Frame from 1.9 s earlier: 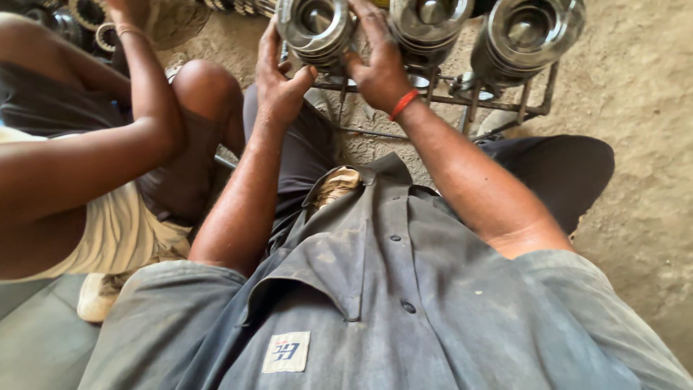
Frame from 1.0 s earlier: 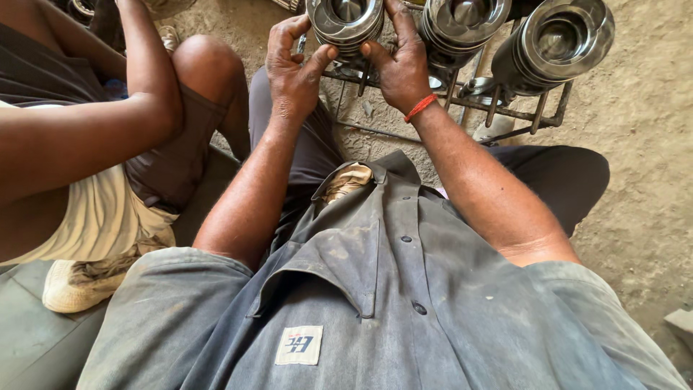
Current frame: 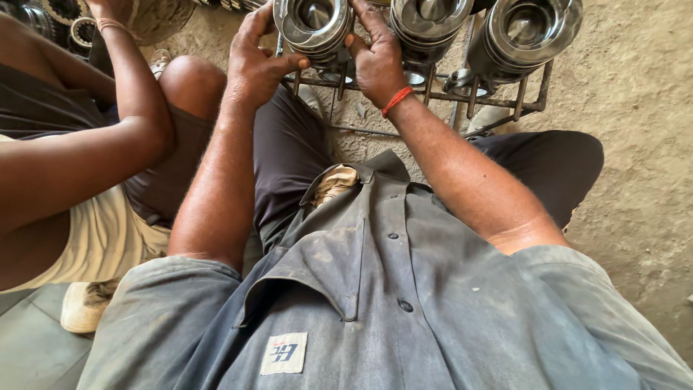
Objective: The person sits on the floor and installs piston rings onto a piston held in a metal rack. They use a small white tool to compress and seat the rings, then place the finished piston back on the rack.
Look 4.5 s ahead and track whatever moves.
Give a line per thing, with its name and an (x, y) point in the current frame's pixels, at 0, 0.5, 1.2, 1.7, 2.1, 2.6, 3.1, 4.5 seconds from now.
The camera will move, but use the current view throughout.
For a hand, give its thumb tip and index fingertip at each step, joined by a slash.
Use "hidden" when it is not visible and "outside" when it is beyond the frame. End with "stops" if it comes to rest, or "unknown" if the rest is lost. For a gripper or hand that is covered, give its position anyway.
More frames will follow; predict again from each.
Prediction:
left hand: (308, 67)/(280, 1) (309, 69)/outside (311, 69)/(284, 4) (306, 62)/(282, 17) (309, 58)/(283, 23) (311, 60)/(281, 22) (327, 70)/(266, 26) (325, 58)/(254, 18)
right hand: (345, 38)/outside (359, 39)/outside (363, 45)/outside (328, 54)/outside (329, 54)/(355, 1) (338, 50)/(355, 1) (341, 52)/(358, 6) (341, 46)/(348, 7)

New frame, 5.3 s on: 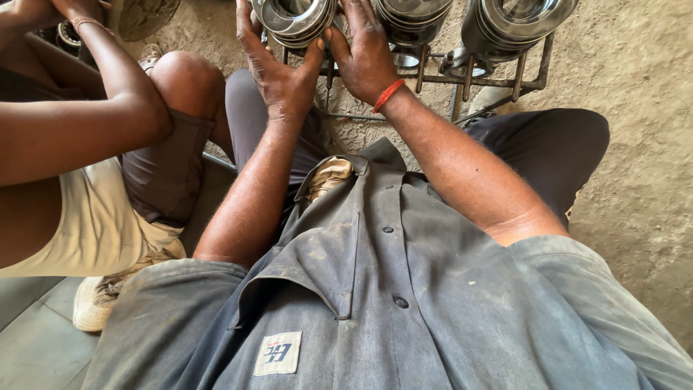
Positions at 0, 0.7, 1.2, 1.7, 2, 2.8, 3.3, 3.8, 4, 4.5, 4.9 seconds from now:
steel piston with rings and connecting rod: (296, 14) (295, 16) (296, 14) (303, 7) (299, 0) (307, 4) stops
left hand: (316, 43)/(240, 4) outside/(255, 9) outside/(273, 6) outside (265, 2)/(266, 1) (277, 11)/(273, 16) (273, 12)/(268, 13) (272, 21)/(268, 17) (271, 20)/(268, 17) (271, 22)/(268, 17) (303, 62)/(284, 34)
right hand: (326, 29)/outside (329, 42)/outside (324, 45)/outside (320, 40)/outside (311, 43)/outside (326, 34)/outside (323, 39)/outside (318, 45)/outside (316, 42)/outside (316, 42)/outside (325, 36)/outside

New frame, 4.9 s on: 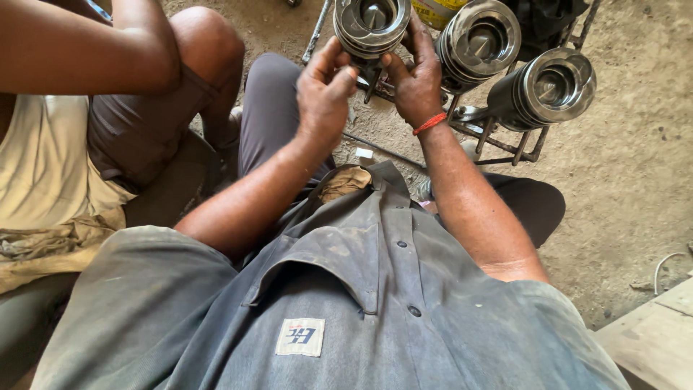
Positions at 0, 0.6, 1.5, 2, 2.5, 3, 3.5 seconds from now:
left hand: (350, 69)/(339, 37) (351, 65)/(339, 31) (339, 31)/(335, 33) (332, 49)/(335, 18) (339, 45)/(339, 8) outside outside
right hand: (380, 55)/(408, 8) (390, 70)/(408, 5) (391, 54)/(415, 7) (356, 65)/(410, 7) (385, 57)/(408, 17) (396, 48)/(408, 17) (386, 63)/(403, 17)

